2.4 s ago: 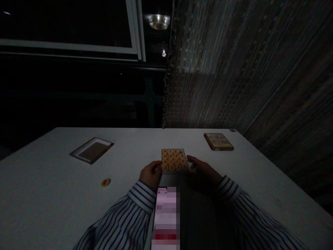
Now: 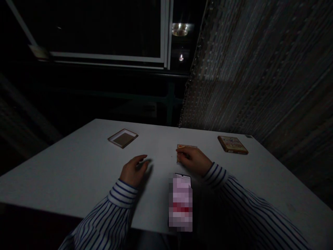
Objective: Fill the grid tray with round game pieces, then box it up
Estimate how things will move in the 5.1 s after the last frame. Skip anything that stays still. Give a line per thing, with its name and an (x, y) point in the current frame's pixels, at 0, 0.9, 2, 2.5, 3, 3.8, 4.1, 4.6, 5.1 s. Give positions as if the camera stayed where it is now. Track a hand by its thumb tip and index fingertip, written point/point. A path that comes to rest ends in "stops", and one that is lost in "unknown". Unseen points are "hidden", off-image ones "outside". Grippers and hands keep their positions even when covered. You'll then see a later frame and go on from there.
round wooden game piece with red character: hidden (133, 163) (152, 156) (169, 155) (181, 153) (190, 155) stops
left hand: (148, 162)/(147, 156) (133, 165)/(132, 158) (154, 158)/(153, 151) (170, 157)/(169, 149) (182, 155)/(181, 149) (191, 157)/(191, 151) stops
right hand: (179, 156)/(175, 152) (144, 162)/(141, 160) (167, 150)/(163, 147) (185, 153)/(180, 151) (197, 152)/(193, 150) (197, 155)/(194, 154) (196, 155)/(193, 154) stops

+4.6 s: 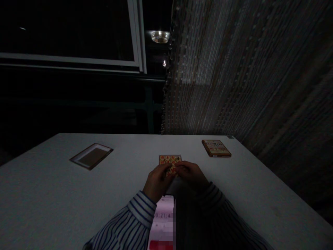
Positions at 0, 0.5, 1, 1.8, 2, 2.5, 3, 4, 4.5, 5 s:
round wooden game piece with red character: (173, 169) (174, 168) (173, 171) (173, 172) (173, 170) (179, 164) (182, 161) (181, 151) (179, 150) (179, 154)
left hand: (173, 174)/(173, 165) (174, 172)/(173, 167) (173, 171)/(172, 169) (172, 170)/(173, 168) (170, 169)/(171, 168) (157, 166)/(157, 162) (159, 169)/(160, 164) (157, 161)/(159, 157) stops
right hand: (176, 169)/(174, 167) (176, 170)/(174, 165) (176, 171)/(172, 169) (176, 171)/(174, 168) (174, 175)/(172, 167) (181, 168)/(179, 161) (185, 164)/(182, 157) (183, 154)/(181, 150) (180, 152)/(178, 150) (179, 156)/(178, 154)

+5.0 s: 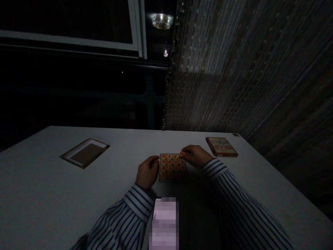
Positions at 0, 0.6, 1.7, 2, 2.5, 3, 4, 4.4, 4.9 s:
right hand: (183, 156)/(182, 153) (182, 157)/(181, 154) (183, 156)/(181, 155) (183, 157)/(181, 155) (183, 157)/(181, 155) (187, 160)/(184, 158) (185, 163)/(183, 161) (187, 166)/(184, 162) (187, 169)/(183, 166)

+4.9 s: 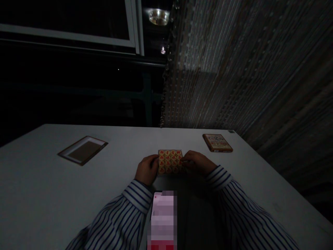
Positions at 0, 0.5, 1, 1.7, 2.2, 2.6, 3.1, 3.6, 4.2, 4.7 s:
left hand: (158, 160)/(159, 156) (158, 160)/(160, 156) (158, 159)/(160, 156) (158, 160)/(159, 156) (158, 160)/(160, 157) (160, 167)/(158, 159) (159, 177)/(159, 163) (157, 174)/(158, 162) (157, 174)/(156, 161) (125, 173)/(123, 165)
right hand: (184, 164)/(181, 161) (185, 164)/(181, 162) (185, 164)/(180, 161) (187, 172)/(183, 168) (186, 172)/(183, 169) (188, 178)/(186, 159) (185, 177)/(185, 161) (184, 175)/(183, 160) (184, 174)/(185, 157) (186, 152)/(182, 148)

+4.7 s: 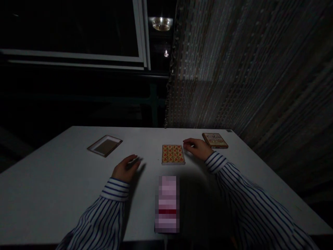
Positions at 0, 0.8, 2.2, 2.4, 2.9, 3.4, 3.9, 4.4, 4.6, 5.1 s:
printed cardboard box lid with white interior: (105, 145) (105, 145) (105, 143) (104, 139) (113, 132) (132, 129) (154, 131) (161, 124) (163, 123) (166, 124)
left hand: (139, 161)/(137, 156) (99, 159)/(95, 157) unknown
right hand: (185, 146)/(182, 143) (137, 136)/(137, 136) (119, 137)/(117, 140) (121, 135)/(119, 137) (130, 132)/(128, 132) (149, 131)/(147, 128) (168, 138)/(165, 128) (174, 133)/(171, 124) (176, 131)/(174, 122) (178, 130)/(176, 124)

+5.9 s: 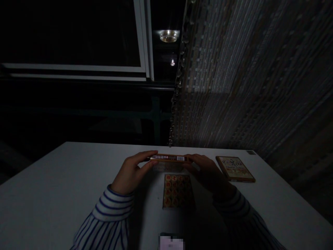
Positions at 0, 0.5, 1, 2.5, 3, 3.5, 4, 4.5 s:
printed cardboard box lid with white interior: (169, 162) (170, 167) (172, 170) (167, 166) (168, 167) (171, 171) (172, 173) (173, 173)
left hand: (156, 163)/(158, 152) (157, 164)/(159, 153) (165, 169)/(166, 157) (155, 159)/(157, 153) (156, 161)/(158, 157) (157, 162)/(155, 152) (165, 169)/(165, 155) (164, 169)/(168, 161)

